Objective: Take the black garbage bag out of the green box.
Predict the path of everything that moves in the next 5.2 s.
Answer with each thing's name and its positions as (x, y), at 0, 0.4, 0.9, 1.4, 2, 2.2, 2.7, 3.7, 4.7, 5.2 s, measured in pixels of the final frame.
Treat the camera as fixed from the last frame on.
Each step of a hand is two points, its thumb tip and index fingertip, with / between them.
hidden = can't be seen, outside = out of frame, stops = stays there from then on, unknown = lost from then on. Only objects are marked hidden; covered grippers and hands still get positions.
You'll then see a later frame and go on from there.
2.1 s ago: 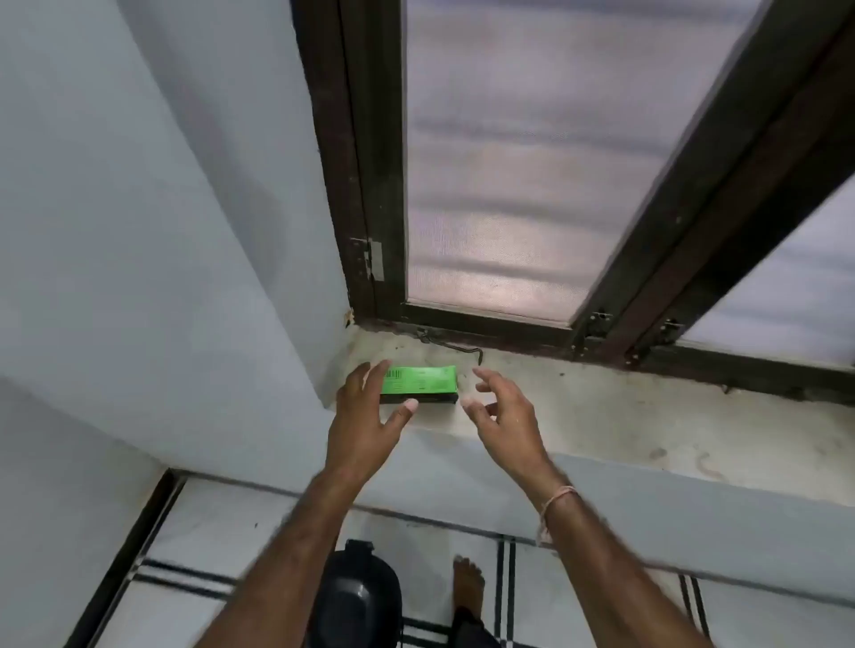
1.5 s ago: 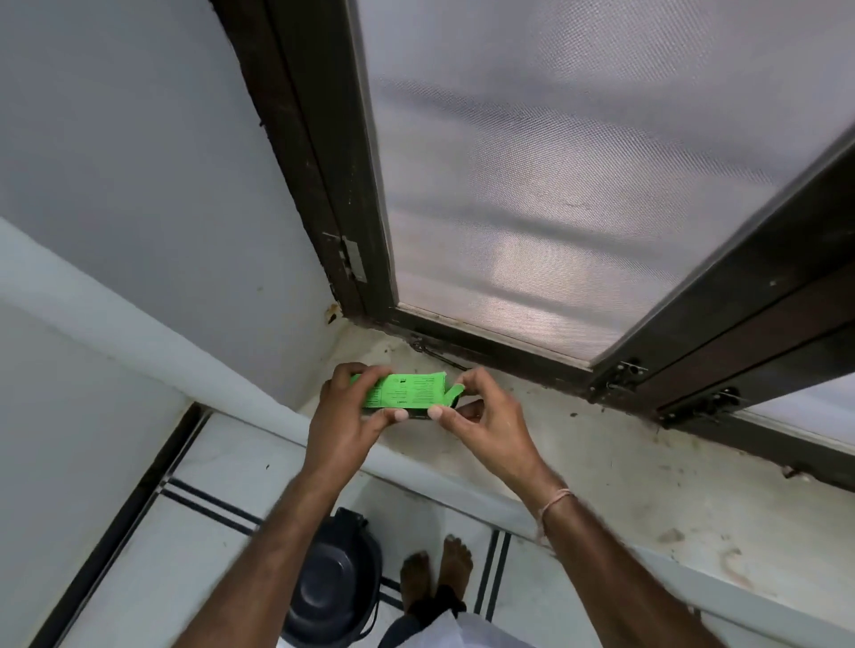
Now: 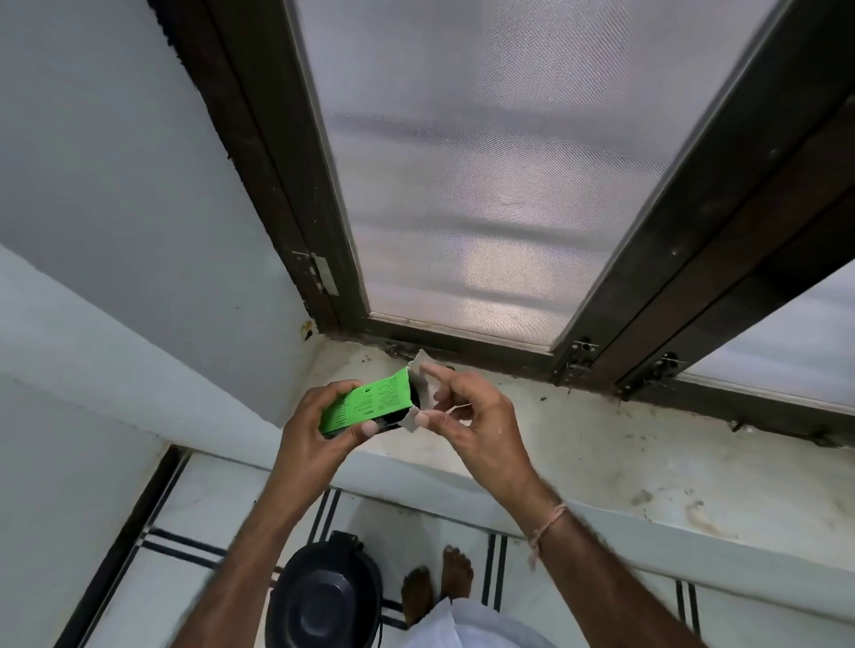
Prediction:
roll of black garbage bags: hidden hidden (415, 411) (426, 393) (479, 387) (472, 399) (427, 425) (388, 471) (385, 476) (386, 469)
left hand: (374, 424)/(362, 386) (368, 420)/(364, 380) (369, 433)/(372, 394) (360, 420)/(356, 381) (378, 424)/(374, 386) (378, 434)/(349, 371) (401, 392)/(425, 392) (381, 406)/(403, 413) stops
right hand: (419, 413)/(426, 364) (422, 399)/(420, 381) (421, 404)/(415, 397) (457, 383)/(456, 382) (495, 389)/(493, 376) (489, 402)/(486, 389) (432, 401)/(435, 408) (418, 404)/(420, 425) stops

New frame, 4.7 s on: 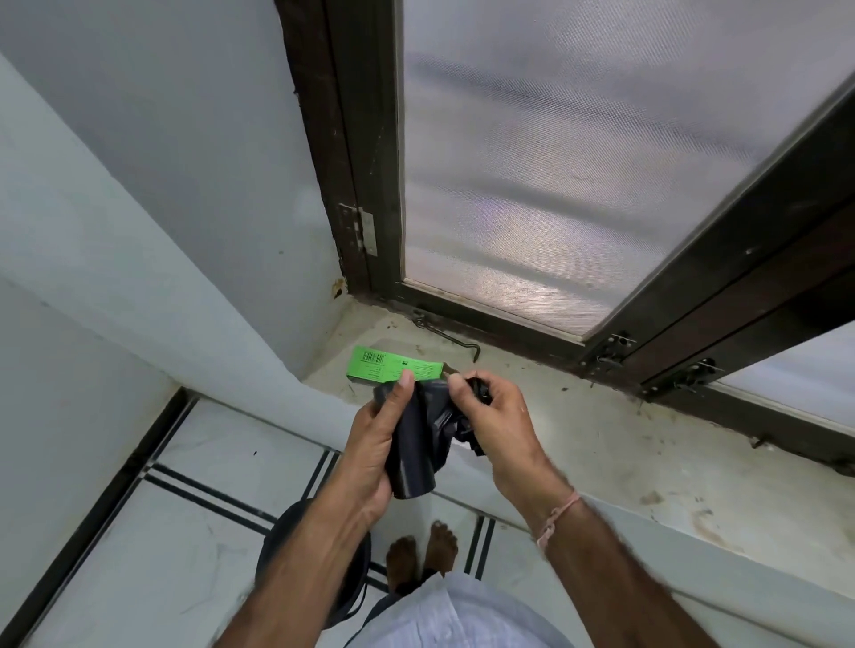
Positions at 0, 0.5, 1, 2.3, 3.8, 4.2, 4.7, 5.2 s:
roll of black garbage bags: (407, 440) (409, 433) (407, 432) (407, 443) (425, 436) (400, 429) (414, 415) (466, 395)
black garbage bag: (461, 417) (462, 418) (458, 425) (461, 431) (470, 426) (480, 443) (490, 452) (500, 462)
left hand: (413, 374)/(432, 384) (414, 374)/(434, 385) (416, 381)/(432, 387) (399, 374)/(434, 387) (395, 375)/(429, 388) (381, 366)/(401, 385) (384, 372)/(407, 380) (397, 368)/(368, 341)
right hand: (448, 375)/(445, 393) (444, 379)/(447, 396) (451, 377)/(448, 394) (436, 402)/(444, 414) (473, 371)/(464, 379) (480, 382)/(481, 382) (399, 434)/(412, 392) (485, 399)/(477, 384)

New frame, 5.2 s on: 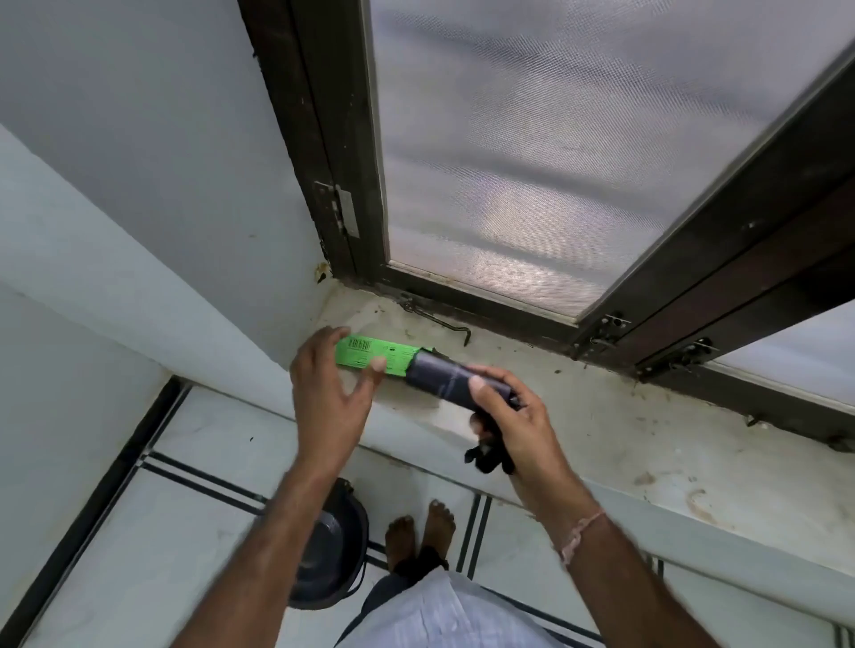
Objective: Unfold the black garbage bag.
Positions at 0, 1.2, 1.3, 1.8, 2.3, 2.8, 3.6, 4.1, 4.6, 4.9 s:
green cardboard box: (378, 357) (399, 369) (401, 368) (398, 364) (397, 368) (398, 378) (406, 400) (408, 390) (390, 360) (390, 360)
roll of black garbage bags: (454, 382) (454, 348) (443, 349) hidden hidden hidden hidden hidden hidden hidden
black garbage bag: (490, 450) (500, 405) (495, 377) (491, 364) (489, 372) (503, 397) (505, 410) (478, 412) (469, 410) (416, 447)
left hand: (382, 356)/(352, 328) (410, 389)/(389, 355) (414, 386)/(389, 354) (410, 381)/(390, 352) (407, 389)/(386, 357) (403, 403)/(388, 363) (413, 425)/(403, 377) (417, 413)/(400, 372) (400, 390)/(378, 335) (401, 410)/(413, 419)
right hand: (474, 386)/(465, 370) (477, 345)/(476, 331) (463, 358)/(457, 336) (455, 357)/(466, 315) (457, 353)/(455, 332) (460, 368)/(453, 341) (457, 383)/(469, 395) (452, 385)/(455, 373) (451, 376)/(447, 367) (421, 383)/(386, 395)

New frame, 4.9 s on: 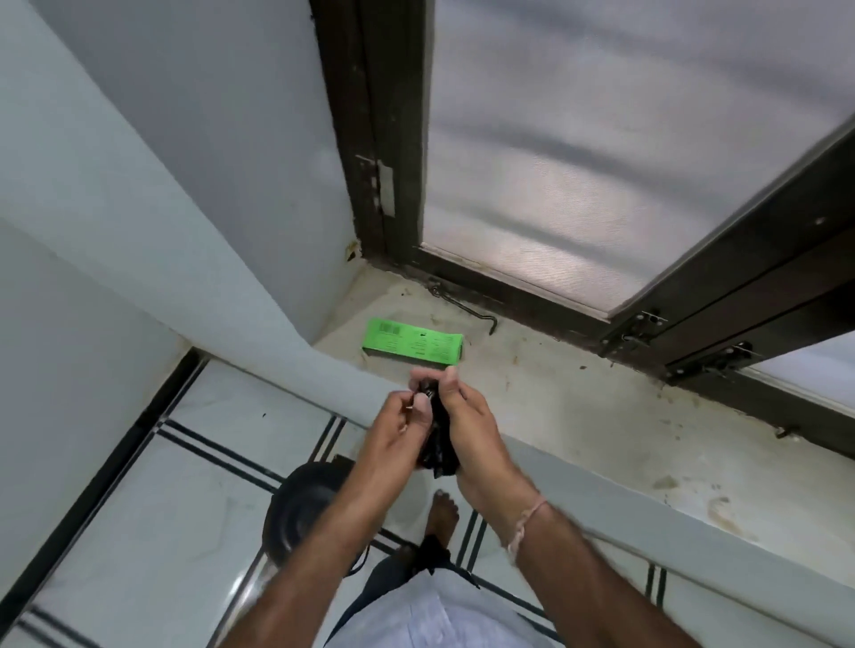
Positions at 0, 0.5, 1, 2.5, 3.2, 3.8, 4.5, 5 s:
black garbage bag: (438, 430) (199, 533) outside outside outside outside outside outside
left hand: (427, 391)/(436, 402) (191, 490)/(218, 489) outside outside outside outside outside outside
right hand: (447, 366)/(411, 377) (203, 503)/(210, 527) outside outside outside outside outside outside

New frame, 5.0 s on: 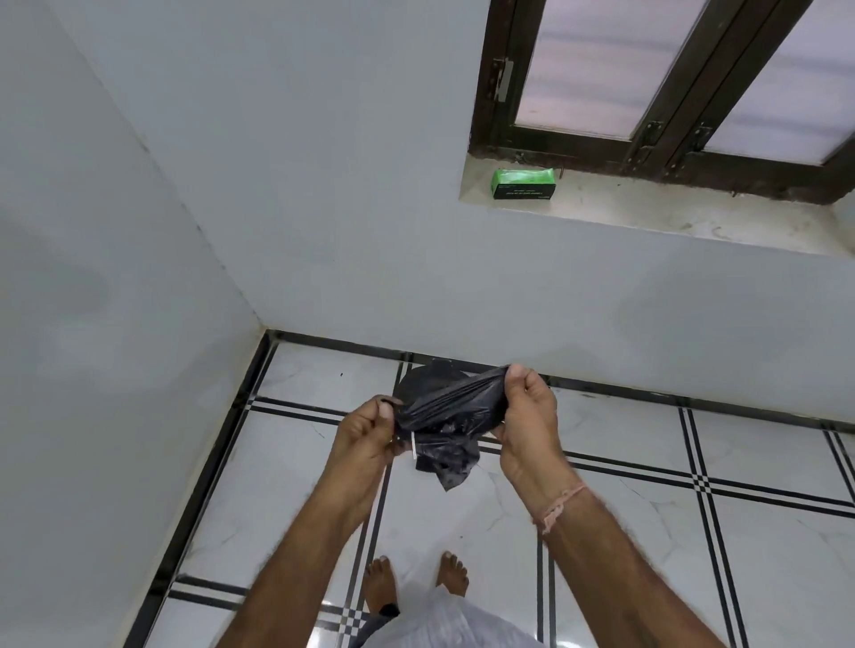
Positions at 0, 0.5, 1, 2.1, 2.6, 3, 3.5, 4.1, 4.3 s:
black garbage bag: (449, 417) (480, 440) (461, 427) (449, 414) (437, 433) (458, 427) (418, 427) (446, 417) (438, 420)
left hand: (390, 399)/(414, 412) (462, 400)/(481, 421) (464, 390)/(468, 407) (370, 382)/(412, 388) (330, 404)/(353, 401) (373, 434)/(402, 447) (305, 399)/(321, 392) (322, 420)/(341, 425) (341, 391)/(351, 400)
right hand: (510, 366)/(496, 380) (491, 339)/(481, 379) (462, 395)/(467, 409) (505, 374)/(500, 381) (508, 393)/(485, 376) (550, 351)/(549, 335) (505, 419)/(485, 414) (551, 366)/(530, 371) (536, 355)/(501, 370)

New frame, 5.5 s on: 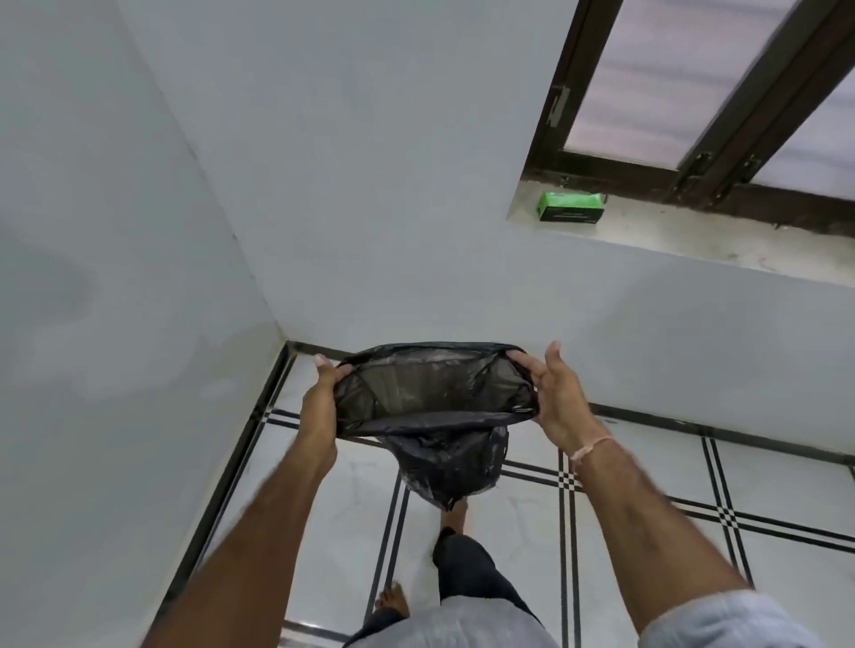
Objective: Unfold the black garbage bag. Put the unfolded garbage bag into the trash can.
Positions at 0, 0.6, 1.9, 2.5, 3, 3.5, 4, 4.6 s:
black garbage bag: (438, 410) (459, 376) (456, 415) stops
left hand: (321, 351)/(360, 367) (403, 340)/(403, 341) (430, 403)/(431, 410) (432, 399)/(436, 400) (428, 403)/(423, 402) (453, 394)/(448, 394) (445, 383)/(440, 392) (437, 386)/(429, 401)
right hand: (553, 340)/(510, 358) (522, 343)/(508, 345) (465, 407)/(456, 424) (498, 400)/(492, 408) (502, 398)/(501, 400) (502, 401)/(500, 400) (496, 390)/(493, 391) (505, 397)/(493, 413)

